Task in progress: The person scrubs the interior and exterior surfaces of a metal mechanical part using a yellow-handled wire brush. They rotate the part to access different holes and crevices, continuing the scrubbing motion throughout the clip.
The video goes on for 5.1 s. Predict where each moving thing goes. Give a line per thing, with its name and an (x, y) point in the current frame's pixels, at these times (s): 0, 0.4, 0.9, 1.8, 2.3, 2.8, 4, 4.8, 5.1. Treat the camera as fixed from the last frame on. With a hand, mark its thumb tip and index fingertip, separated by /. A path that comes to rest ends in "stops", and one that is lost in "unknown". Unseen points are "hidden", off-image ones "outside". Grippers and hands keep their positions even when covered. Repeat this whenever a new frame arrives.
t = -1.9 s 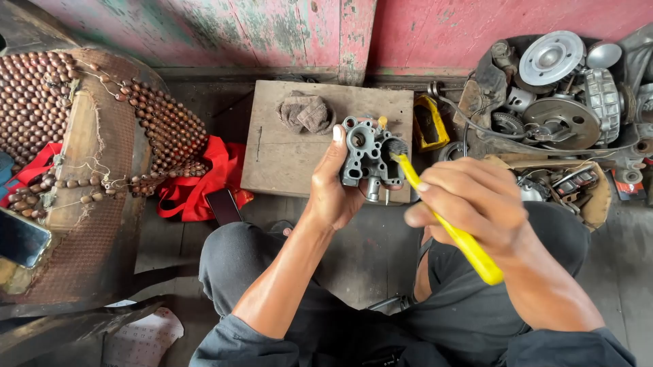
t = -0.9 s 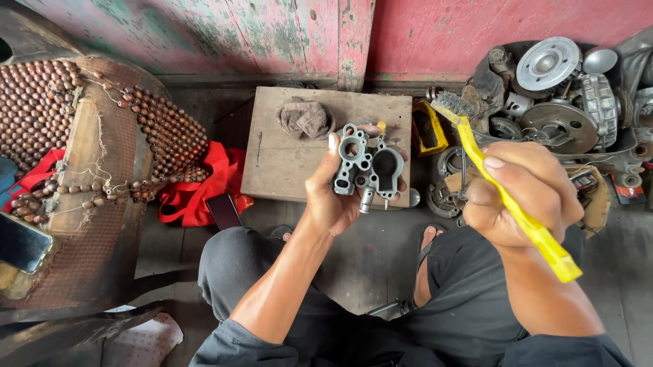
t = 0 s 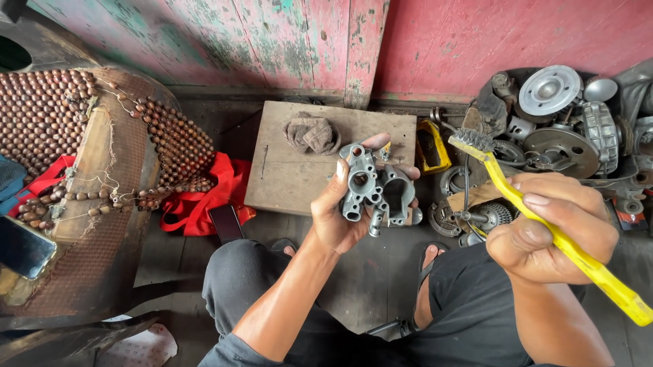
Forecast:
gray metal mechanical part: (375, 189) (372, 178) (371, 178) (365, 182) (363, 181) (365, 179) (375, 174) stops
yellow-handled wire brush: (541, 219) (510, 246) (435, 231) (425, 230) (420, 231) (424, 228) (442, 217) (447, 232) (487, 246)
left hand: (343, 168)/(387, 140) (337, 161)/(381, 141) (348, 169)/(374, 142) (332, 156)/(368, 144) (333, 155)/(369, 144) (335, 154)/(373, 145) (340, 159)/(372, 142) (343, 156)/(376, 129) (343, 154)/(378, 127)
right hand: (541, 222)/(546, 204) (500, 243)/(503, 222) (408, 213)/(412, 200) (405, 219)/(403, 206) (400, 222)/(402, 207) (402, 217)/(404, 202) (419, 209)/(422, 197) (418, 216)/(425, 205) (462, 238)/(478, 220)

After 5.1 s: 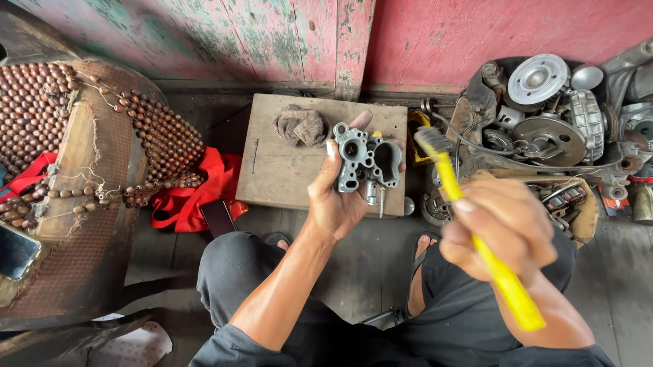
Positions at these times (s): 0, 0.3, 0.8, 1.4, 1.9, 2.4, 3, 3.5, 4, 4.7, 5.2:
yellow-handled wire brush: (474, 229) (504, 224) (454, 231) (446, 221) (439, 215) (432, 205) (422, 212) (430, 210) (424, 209) (420, 216) (425, 216)
left hand: (331, 142)/(366, 114) (334, 144)/(376, 116) (335, 142)/(381, 116) (347, 153)/(379, 119) (334, 143)/(372, 127) (329, 142)/(376, 134) (322, 137)/(376, 132) (317, 133)/(371, 142) (309, 139)/(362, 131) (308, 137)/(362, 140) (319, 145)/(349, 118)
right hand: (450, 222)/(465, 204) (496, 225)/(499, 203) (440, 224)/(439, 209) (424, 211)/(427, 196) (412, 209)/(416, 191) (402, 193)/(408, 183) (389, 192)/(393, 188) (393, 191)/(399, 183) (389, 191)/(395, 182) (386, 195)/(394, 187) (390, 197)/(395, 187)

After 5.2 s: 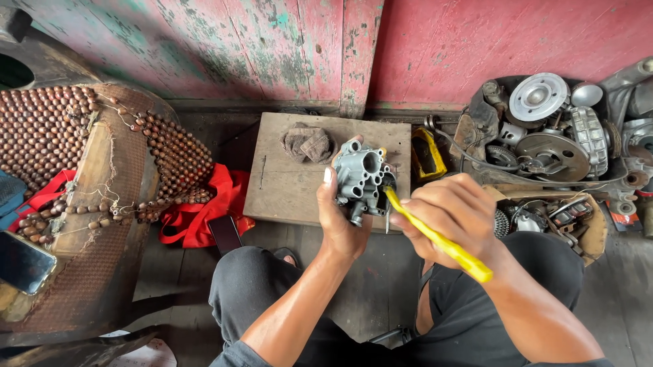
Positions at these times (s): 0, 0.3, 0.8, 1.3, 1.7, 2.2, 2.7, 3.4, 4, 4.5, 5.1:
yellow-handled wire brush: (431, 232) (439, 232) (438, 232) (439, 232) (435, 231) (429, 233) (427, 231) (498, 223) (473, 237) (432, 238) (427, 231)
left hand: (326, 164)/(355, 138) (326, 165)/(351, 135) (328, 169)/(350, 138) (331, 167)/(350, 136) (330, 170)/(342, 138) (325, 168)/(346, 138) (322, 161)/(349, 136) (315, 168)/(350, 139) (315, 160)/(364, 137) (320, 156)/(377, 151) (326, 152)/(372, 149)
right hand: (395, 214)/(400, 204) (403, 212)/(408, 203) (403, 213)/(409, 203) (402, 209)/(409, 203) (397, 213)/(407, 203) (394, 212)/(399, 204) (394, 210)/(399, 202) (471, 193)/(483, 189) (444, 218)/(453, 206) (393, 221)/(406, 210) (388, 216)/(397, 209)

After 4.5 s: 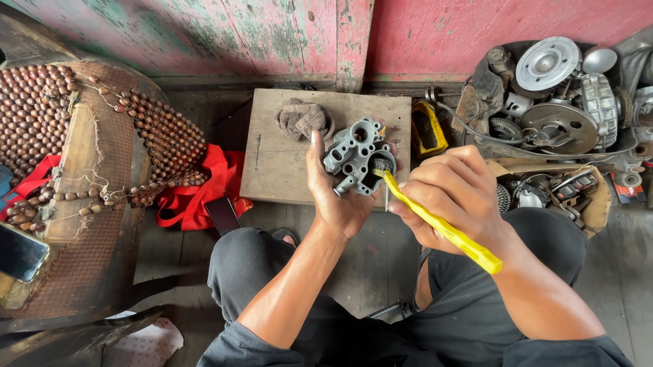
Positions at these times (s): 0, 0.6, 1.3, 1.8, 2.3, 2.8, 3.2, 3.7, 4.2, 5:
gray metal mechanical part: (359, 157) (361, 158) (358, 156) (353, 157) (362, 158) (373, 160) (370, 159) (370, 161) (371, 162) (376, 161)
yellow-handled wire brush: (433, 219) (427, 212) (433, 214) (523, 189) (489, 215) (444, 221) (462, 217) (459, 218) (517, 220) (483, 213)
left hand: (314, 134)/(375, 127) (320, 130)/(370, 124) (311, 132)/(359, 122) (305, 131)/(367, 124) (320, 128)/(384, 124) (332, 128)/(392, 130) (327, 128)/(390, 140) (329, 128)/(387, 136) (330, 129)/(390, 138) (348, 135)/(403, 146)
right hand: (391, 203)/(405, 191) (386, 197)/(396, 189) (392, 197)/(399, 184) (491, 167)/(498, 158) (449, 200)/(456, 185) (400, 198)/(416, 194) (415, 204)/(425, 193) (414, 201)/(422, 194) (471, 212)/(490, 187) (439, 200)/(445, 194)

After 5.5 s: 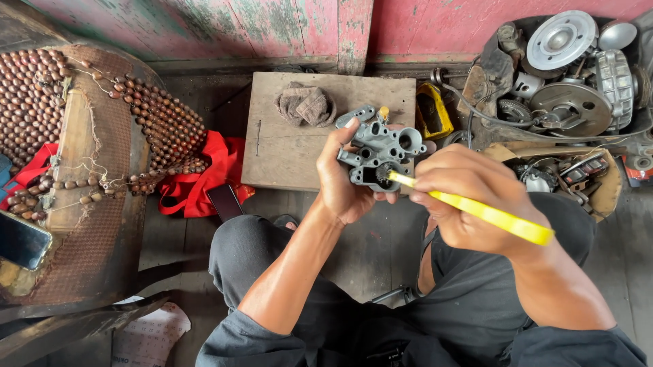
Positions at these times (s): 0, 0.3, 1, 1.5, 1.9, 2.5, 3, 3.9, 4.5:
gray metal mechanical part: (379, 152) (377, 151) (380, 150) (384, 152) (384, 149) (394, 154) (393, 156) (390, 155) (389, 151)
yellow-handled wire brush: (459, 203) (461, 203) (450, 209) (460, 209) (459, 199) (474, 194) (460, 197) (451, 202) (459, 198)
left hand: (356, 122)/(406, 136) (352, 121)/(406, 135) (354, 119)/(405, 132) (358, 119)/(395, 128) (353, 117)/(401, 143) (359, 116)/(418, 135) (358, 116)/(409, 154) (354, 110)/(405, 148) (356, 115)/(407, 159)

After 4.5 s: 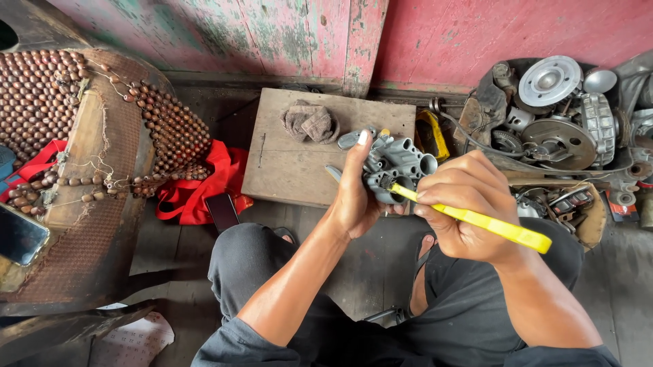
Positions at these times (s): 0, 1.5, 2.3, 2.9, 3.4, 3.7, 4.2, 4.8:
left hand: (367, 133)/(412, 176) (371, 134)/(414, 133) (368, 132)/(409, 144) (363, 134)/(389, 130) (352, 129)/(408, 140) (368, 134)/(410, 162) (362, 130)/(412, 165) (364, 135)/(392, 126)

